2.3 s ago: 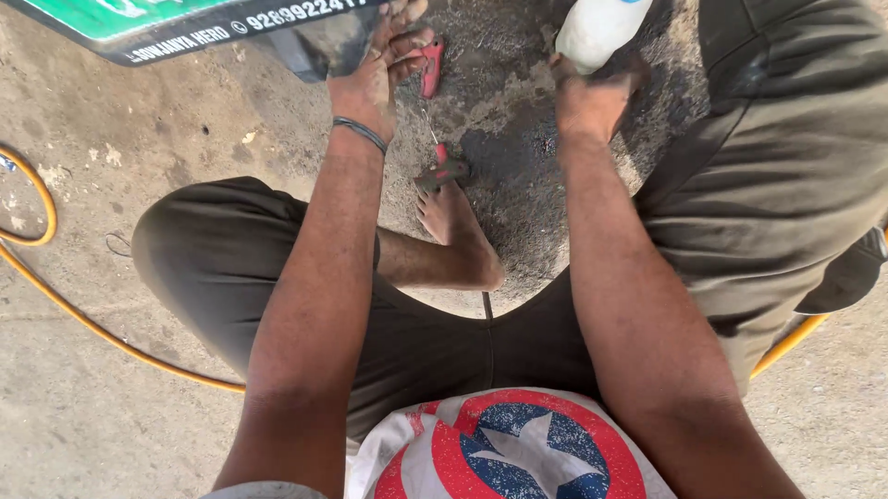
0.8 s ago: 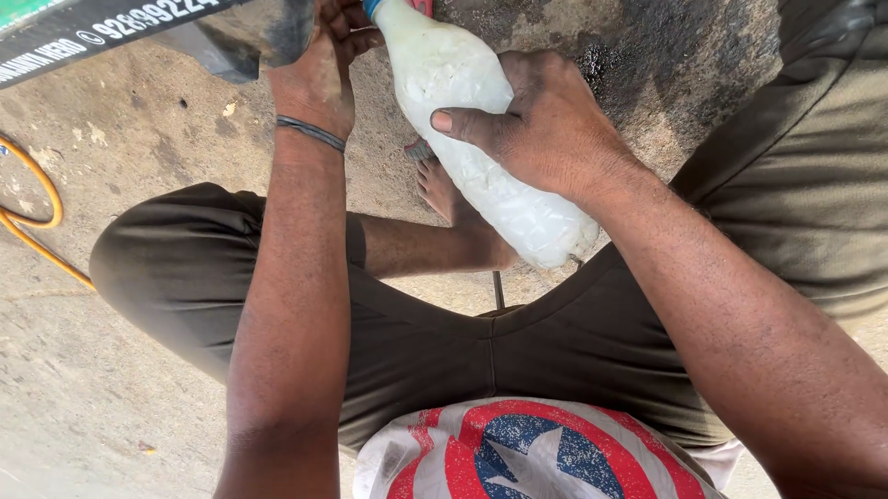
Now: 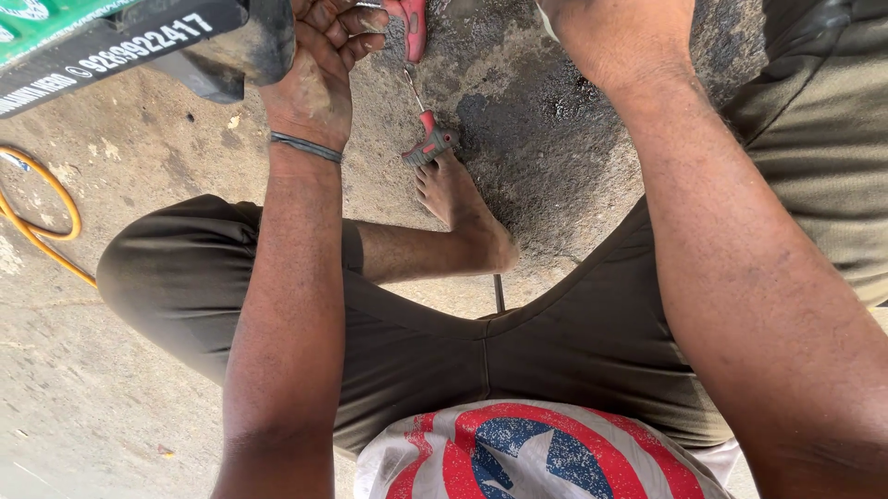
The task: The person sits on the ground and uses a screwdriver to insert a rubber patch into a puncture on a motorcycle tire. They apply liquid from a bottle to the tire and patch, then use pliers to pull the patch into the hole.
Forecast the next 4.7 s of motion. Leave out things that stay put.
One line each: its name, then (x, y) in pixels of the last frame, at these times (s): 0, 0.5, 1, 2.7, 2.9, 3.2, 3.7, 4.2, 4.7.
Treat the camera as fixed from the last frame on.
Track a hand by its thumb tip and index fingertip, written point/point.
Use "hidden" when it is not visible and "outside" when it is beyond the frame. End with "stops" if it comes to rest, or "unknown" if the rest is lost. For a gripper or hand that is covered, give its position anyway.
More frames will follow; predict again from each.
white plastic bottle with blue cap: (509, 51) (539, 1) (548, 0) outside stops
left hand: (283, 5)/outside outside outside/(334, 2) outside outside outside (401, 19)/(408, 21) (459, 106)/(447, 96) (425, 156)/(420, 148)

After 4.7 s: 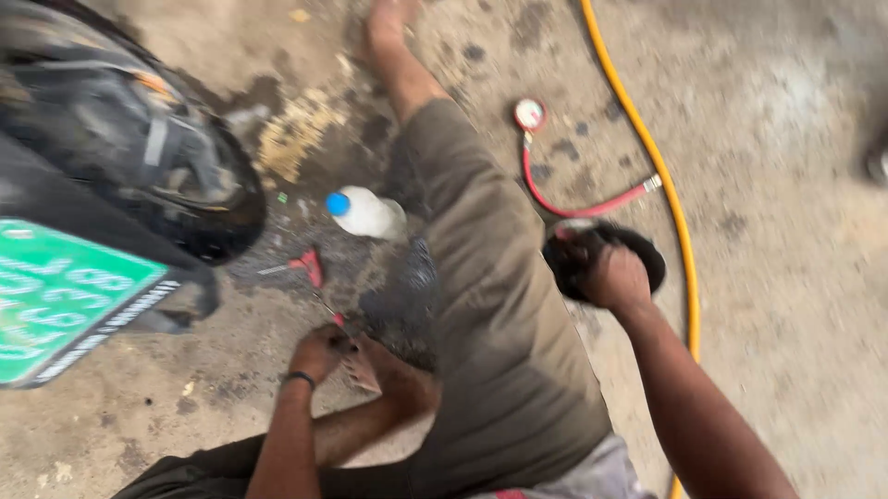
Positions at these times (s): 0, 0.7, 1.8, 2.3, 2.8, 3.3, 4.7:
red and grey T-handle needle tool: (340, 323) (332, 331) (336, 331) (339, 344) (341, 358) (342, 348) (332, 337)
left hand: (349, 340)/(343, 336) (333, 337)/(327, 335) (345, 336)/(332, 336) (348, 340)/(336, 334) (333, 351)/(314, 347) (349, 348)/(334, 346) (336, 344)/(327, 340)
right hand: (575, 263)/(570, 239) (574, 302)/(598, 276) (584, 283)/(606, 273) (598, 293)/(602, 266) (582, 271)/(592, 270) (592, 282)/(602, 274) (617, 296)/(614, 275)

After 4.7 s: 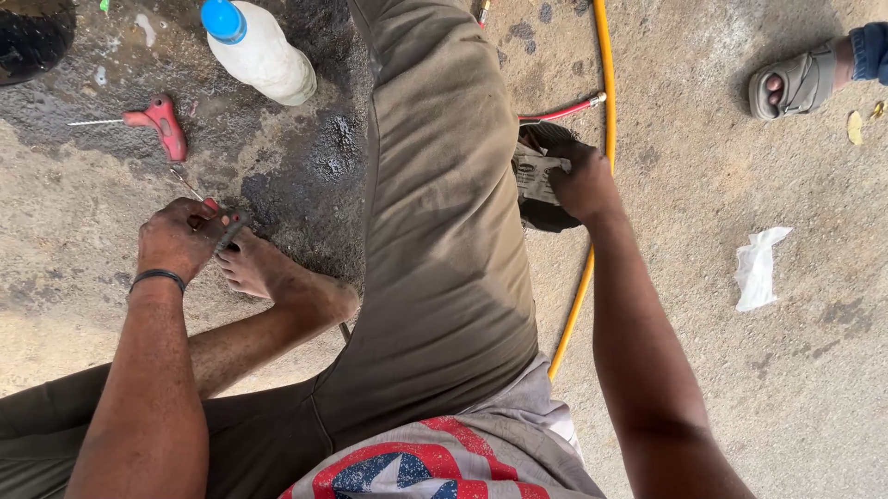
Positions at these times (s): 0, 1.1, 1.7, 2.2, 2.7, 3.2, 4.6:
red and grey T-handle needle tool: (215, 211) (219, 205) (222, 207) (228, 218) (244, 205) hidden (206, 288)
pack of orange tire plug strips: (537, 175) hidden (535, 149) (546, 169) (532, 92) (275, 179) (258, 334)
left hand: (222, 220)/(208, 215) (226, 218)/(212, 213) (230, 216)/(217, 212) (239, 213)/(224, 208) (259, 211)/(245, 202) (262, 184)/(270, 167) (239, 350)/(252, 333)
right hand: (554, 169)/(553, 147) (512, 194)/(523, 171) (527, 172)/(548, 164) (561, 189)/(560, 180) (540, 114)/(539, 106) (321, 214)/(312, 183) outside

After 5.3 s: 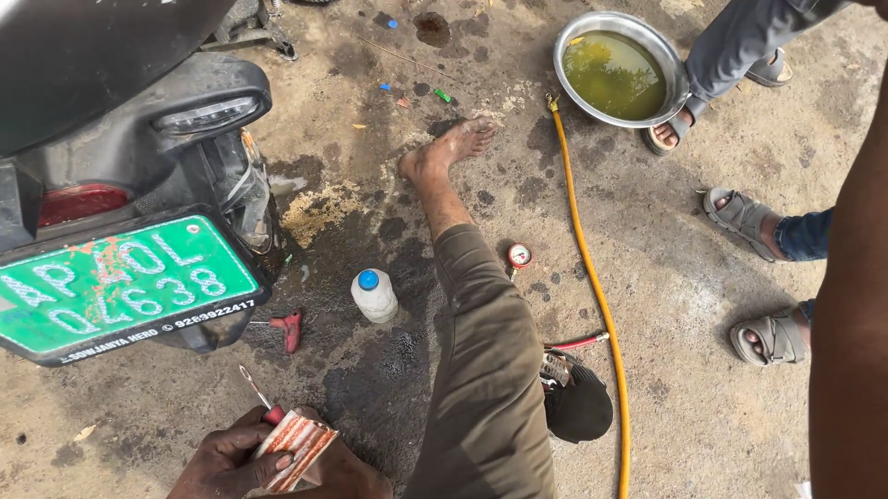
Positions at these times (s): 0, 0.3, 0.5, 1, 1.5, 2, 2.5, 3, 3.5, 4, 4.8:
red and grey T-handle needle tool: (272, 413) (296, 393) (300, 388) (278, 378) (282, 384) (273, 358) (321, 377) (320, 396) (318, 397) (299, 425) (319, 399)
pack of orange tire plug strips: (294, 450) (316, 424) (319, 419) (306, 406) (309, 410) (300, 387) (286, 365) (211, 370) (245, 367) (265, 356) (297, 377)
red-handled pliers: hidden hidden hidden (383, 208) (393, 223) (391, 246) stops
left hand: (284, 457)/(291, 444) (305, 433)/(311, 423) (308, 428)/(312, 414) (298, 416)/(299, 396) (302, 421)/(301, 406) (289, 397)/(296, 391) (275, 375)/(280, 381) (219, 385)/(222, 355) (258, 385)/(269, 373) (250, 382)/(247, 382) (268, 392)/(261, 383)
right hand: (552, 94)/(576, 91) (457, 102)/(495, 97) (441, 105)/(477, 98) (359, 222)/(371, 197) (383, 239)/(401, 230) (345, 312)/(349, 312) (318, 367)/(323, 361) (328, 415)/(295, 382) (327, 406)/(293, 386) (286, 458)/(306, 447) (289, 411)/(296, 410)

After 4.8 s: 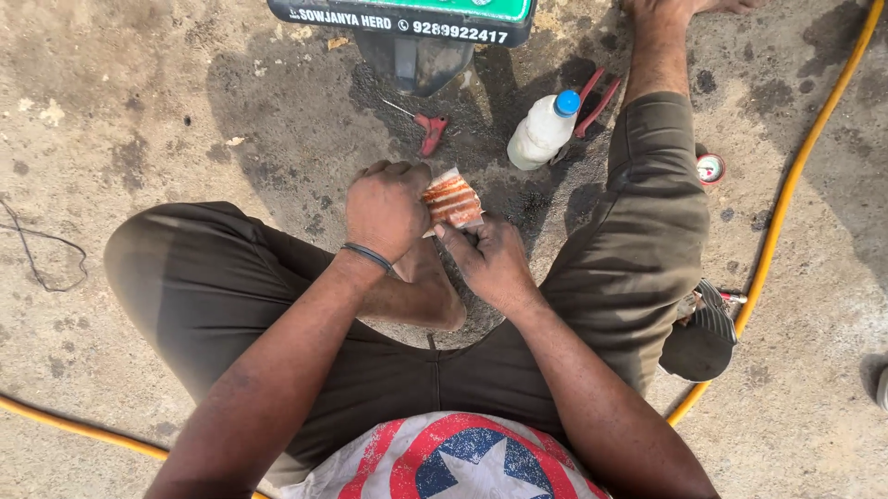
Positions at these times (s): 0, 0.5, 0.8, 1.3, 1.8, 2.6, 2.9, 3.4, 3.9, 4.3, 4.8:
red and grey T-handle needle tool: (469, 237) (490, 224) (502, 216) (472, 258) (426, 256) (458, 285) (462, 289) (480, 253) (473, 341) (475, 330) (477, 356)
pack of orange tire plug strips: (451, 201) (602, 264) (732, 362) (722, 347) stops
single orange rubber plug strip: hidden hidden (477, 198) (480, 232) (475, 259) (493, 245) hidden hidden hidden hidden hidden
left hand: (422, 199)/(420, 187) (552, 236)/(565, 220) (734, 330)/(737, 321) (465, 241)/(479, 253) (452, 223)/(456, 241) (481, 284)/(488, 294) (483, 293)/(497, 302) (474, 269)/(475, 244) (487, 361)/(490, 370) (490, 364)/(486, 372) (495, 375)/(487, 383)
right hand: (439, 230)/(442, 233) (466, 248)/(472, 230) (470, 231)/(477, 229) (488, 270)/(472, 275) (484, 268)/(482, 257) (500, 251)/(495, 239) (501, 253)/(503, 254) (509, 249)/(507, 246) (491, 282)/(500, 289) (493, 308)/(518, 310) (500, 307)/(521, 308)

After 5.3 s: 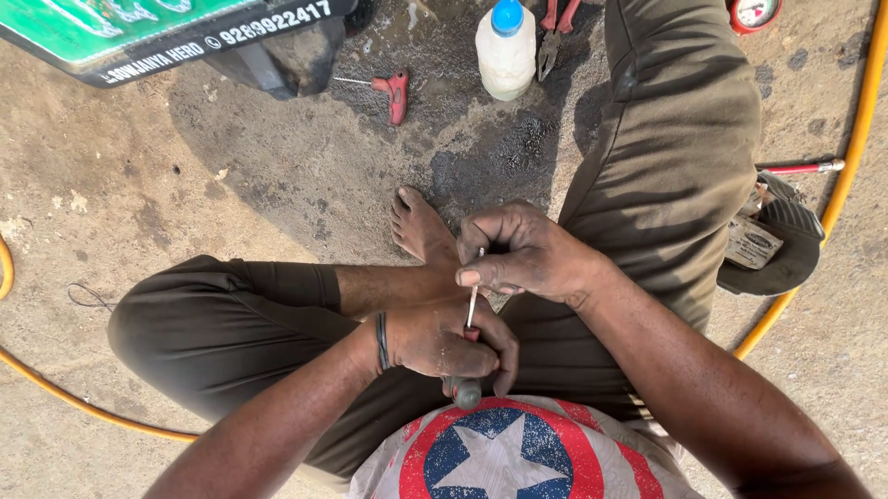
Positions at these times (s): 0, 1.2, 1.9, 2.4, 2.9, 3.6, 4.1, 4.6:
red and grey T-handle needle tool: (470, 335) (463, 361) (484, 256) (454, 268) (461, 259) (509, 255) (466, 252) (377, 229)
red-handled pliers: (554, 30) (554, 30) (554, 30) (554, 30) (554, 30) (554, 30) (554, 30) (523, 24)
single orange rubber plug strip: hidden hidden hidden (428, 203) (420, 206) (470, 171) (439, 179) (348, 175)
left hand: (485, 365)/(489, 384) (505, 409)/(513, 415) (494, 264)/(496, 257) (475, 268)/(477, 263) (453, 245)/(462, 241) (489, 215)/(511, 230) (448, 213)/(467, 230) (369, 217)/(381, 180)
right hand: (463, 277)/(483, 273) (481, 306)/(492, 291) (463, 217)/(472, 190) (469, 203)/(472, 205) (473, 197)/(493, 210) (529, 152)/(530, 204) (602, 97)/(567, 122) (502, 55)/(531, 30)

